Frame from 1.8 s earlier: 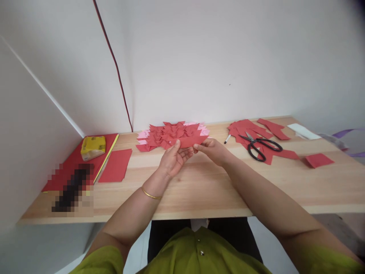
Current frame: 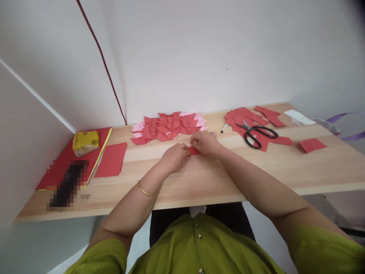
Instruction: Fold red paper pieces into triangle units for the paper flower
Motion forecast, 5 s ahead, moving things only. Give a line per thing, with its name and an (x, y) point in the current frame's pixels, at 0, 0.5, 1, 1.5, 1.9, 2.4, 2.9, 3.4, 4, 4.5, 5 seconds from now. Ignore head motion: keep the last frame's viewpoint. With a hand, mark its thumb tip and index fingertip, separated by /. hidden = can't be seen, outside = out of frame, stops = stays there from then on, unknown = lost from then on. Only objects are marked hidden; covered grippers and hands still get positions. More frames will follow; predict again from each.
folded red paper strip: (192, 151) (191, 151) (193, 150) (190, 151) (188, 150) (191, 151) (189, 154) (189, 149) (185, 140) (184, 138) (183, 135)
left hand: (189, 156)/(191, 159) (189, 157)/(187, 162) (190, 159)/(190, 160) (184, 161)/(186, 159) (185, 161)/(185, 160) (183, 161)/(184, 159) (185, 155)/(183, 150) (187, 155)/(185, 153) (188, 143)/(188, 141) (185, 139)/(182, 139) (180, 135)/(183, 134)
right hand: (194, 145)/(193, 145) (198, 153)/(199, 154) (195, 153)/(201, 154) (200, 154)/(201, 154) (191, 152)/(195, 151) (205, 153)/(207, 152) (194, 154)/(195, 145) (189, 152)/(190, 152) (190, 141)/(192, 142) (197, 128)/(196, 131) (190, 138)/(188, 133)

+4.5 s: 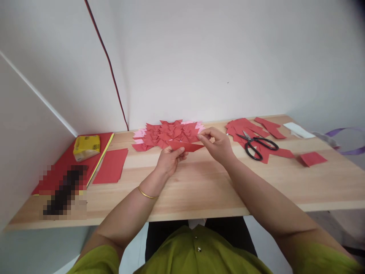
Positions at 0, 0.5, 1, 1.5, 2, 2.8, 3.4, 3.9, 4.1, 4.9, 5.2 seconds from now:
left hand: (187, 148)/(184, 147) (182, 144)/(185, 143) (182, 146)/(180, 142) (181, 148)/(177, 142) (184, 151)/(180, 144) (186, 153)/(181, 146) (187, 153)/(183, 147) (185, 155)/(182, 149) (184, 155)/(181, 149) (185, 147)/(187, 147) (187, 149)/(189, 149)
right hand: (199, 138)/(198, 140) (191, 147)/(189, 142) (189, 149)/(188, 151) (190, 150)/(187, 145) (188, 153)/(187, 153) (186, 153)/(188, 152) (186, 153)/(192, 150) (187, 152)/(191, 150) (189, 152)/(189, 150) (190, 150)/(190, 152) (191, 150)/(191, 153)

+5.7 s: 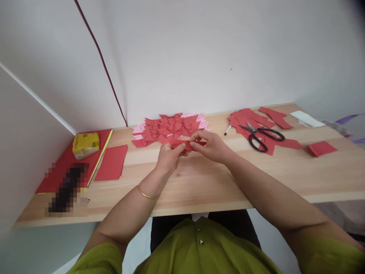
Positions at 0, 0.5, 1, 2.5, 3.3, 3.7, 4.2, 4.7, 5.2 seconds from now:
left hand: (188, 144)/(188, 144) (189, 145)/(190, 145) (188, 145)/(189, 145) (188, 146)/(191, 143) (192, 147)/(192, 146) (193, 148)/(190, 146) (195, 150)/(193, 149) (186, 141)/(186, 145) (196, 150)/(193, 150)

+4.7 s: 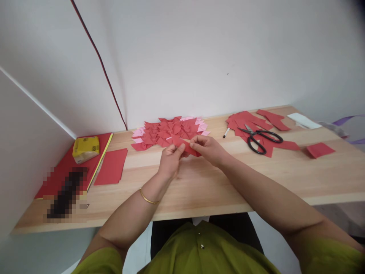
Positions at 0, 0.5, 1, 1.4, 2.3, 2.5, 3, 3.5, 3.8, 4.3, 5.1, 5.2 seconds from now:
folded red paper strip: (186, 147) (184, 145) (183, 146) (191, 158) (192, 156) (193, 157) (193, 157) (193, 156) (194, 157) (194, 156) stops
left hand: (185, 144)/(185, 148) (195, 153)/(192, 153) (200, 159)/(195, 158) (187, 155)/(192, 156) (188, 161)/(191, 161) (187, 163)/(192, 160) (190, 169)/(193, 159) (192, 169)/(193, 160) (193, 169)/(194, 162) (192, 169)/(191, 164) (188, 160)/(188, 153) (187, 159)/(188, 152)
right hand: (189, 145)/(192, 148) (189, 145)/(192, 148) (189, 145)/(191, 149) (194, 155)/(195, 157) (196, 156)/(194, 157) (196, 156)/(194, 156) (199, 156)/(196, 156) (199, 157)/(200, 157) (205, 157)/(205, 157) (202, 159)/(202, 158) (196, 159)/(198, 156) (196, 159)/(198, 156)

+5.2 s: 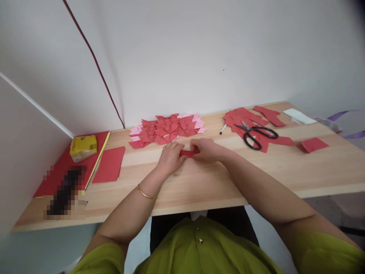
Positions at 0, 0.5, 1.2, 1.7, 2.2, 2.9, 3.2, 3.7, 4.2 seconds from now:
folded red paper strip: (188, 153) (188, 152) (184, 143) stops
left hand: (185, 156)/(185, 149) (185, 152)/(186, 155) (178, 141)/(177, 139) (184, 146)/(181, 144) (183, 146)/(182, 147) (185, 147)/(183, 143) stops
right hand: (193, 156)/(195, 152) (190, 152)/(192, 154) (192, 142)/(192, 144) (186, 144)/(186, 142) (187, 145)/(190, 146) (188, 144)/(189, 143) (188, 143)/(191, 143) (187, 144)/(189, 145) (187, 144)/(187, 144)

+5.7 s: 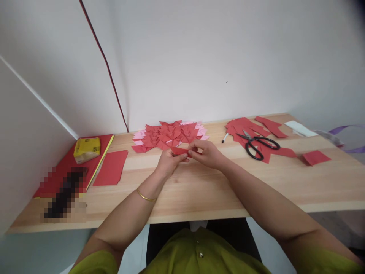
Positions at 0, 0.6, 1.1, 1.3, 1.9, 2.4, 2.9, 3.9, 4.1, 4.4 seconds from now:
folded red paper strip: (184, 151) (187, 153) (191, 158) (193, 159) (193, 159) (193, 159) (192, 160) (188, 188) (188, 194) (192, 209)
left hand: (190, 155)/(189, 153) (186, 151)/(185, 154) (189, 161)/(192, 163) (190, 163)/(191, 165) (190, 167)/(192, 168) (196, 174)/(193, 165) (197, 177)/(193, 165) (198, 235)/(191, 187) (196, 238)/(193, 197) (190, 224)/(194, 210)
right hand: (190, 152)/(191, 154) (193, 152)/(195, 154) (195, 155)/(195, 157) (198, 154)/(196, 154) (202, 163)/(201, 163) (196, 160)/(199, 160) (198, 161)/(201, 163) (189, 210)/(192, 188) (194, 220)/(193, 198) (198, 221)/(195, 214)

